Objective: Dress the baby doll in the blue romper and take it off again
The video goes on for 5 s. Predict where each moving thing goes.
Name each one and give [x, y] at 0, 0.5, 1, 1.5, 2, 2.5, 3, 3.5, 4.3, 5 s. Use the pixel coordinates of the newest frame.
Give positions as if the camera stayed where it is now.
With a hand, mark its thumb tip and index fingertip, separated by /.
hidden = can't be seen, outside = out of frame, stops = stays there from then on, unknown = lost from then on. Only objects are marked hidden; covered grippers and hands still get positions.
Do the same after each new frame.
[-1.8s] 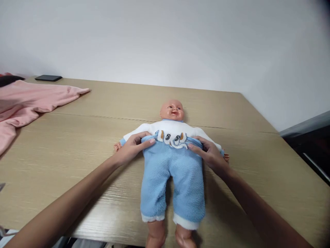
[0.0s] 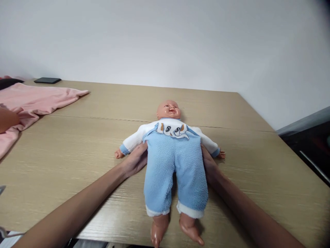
baby doll in white top: [172, 145] [171, 145] [168, 147] [170, 148] [166, 148] [166, 148] [167, 149] [166, 146] stops
blue fleece elephant romper: [174, 165] [174, 164] [169, 168] [170, 169] [167, 170] [167, 170] [168, 170] [166, 167] [162, 167] [163, 168]
left hand: [154, 142]/[160, 142] [149, 134]/[158, 137] [144, 132]/[156, 138] [146, 137]/[151, 138] [143, 133]/[143, 137] [143, 135]/[141, 136] [142, 136]/[139, 136] [139, 135]/[138, 136] [135, 125]/[133, 128] [142, 121]/[137, 123]
right hand: [198, 139]/[187, 147] [198, 137]/[182, 140] unknown

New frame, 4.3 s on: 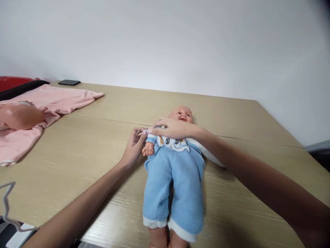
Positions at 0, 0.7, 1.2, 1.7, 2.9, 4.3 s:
left hand: [148, 131]/[145, 133] [154, 127]/[148, 128] [158, 124]/[154, 125] [166, 123]/[163, 125] [158, 141]/[156, 138] [166, 126]/[168, 131]
right hand: [152, 132]/[150, 133] [157, 128]/[157, 127] [161, 125]/[161, 123] [166, 125]/[168, 123] [170, 127]/[176, 129] [196, 147]/[195, 148]

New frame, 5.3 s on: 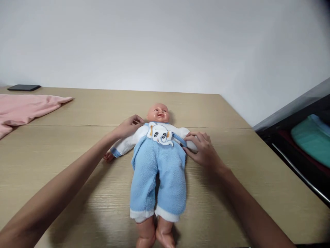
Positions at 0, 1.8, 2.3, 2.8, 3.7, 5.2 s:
left hand: [147, 124]/[144, 123] [178, 135]/[177, 133] [176, 128]/[175, 127] [171, 127]/[173, 125] [174, 131]/[171, 128] [137, 149]/[139, 151]
right hand: [185, 147]/[185, 141] [186, 136]/[186, 138] [183, 127]/[181, 132] unknown

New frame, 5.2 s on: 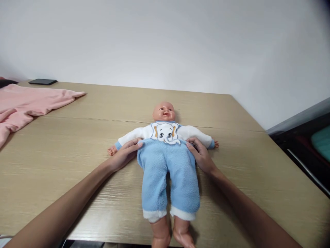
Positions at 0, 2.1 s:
right hand: [186, 143]/[186, 144] [188, 145]/[179, 149]

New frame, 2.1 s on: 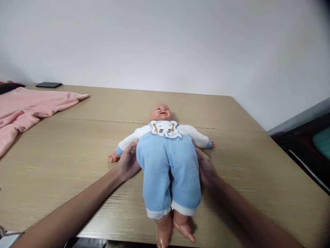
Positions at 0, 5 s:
right hand: [189, 145]/[180, 149] [173, 135]/[172, 130]

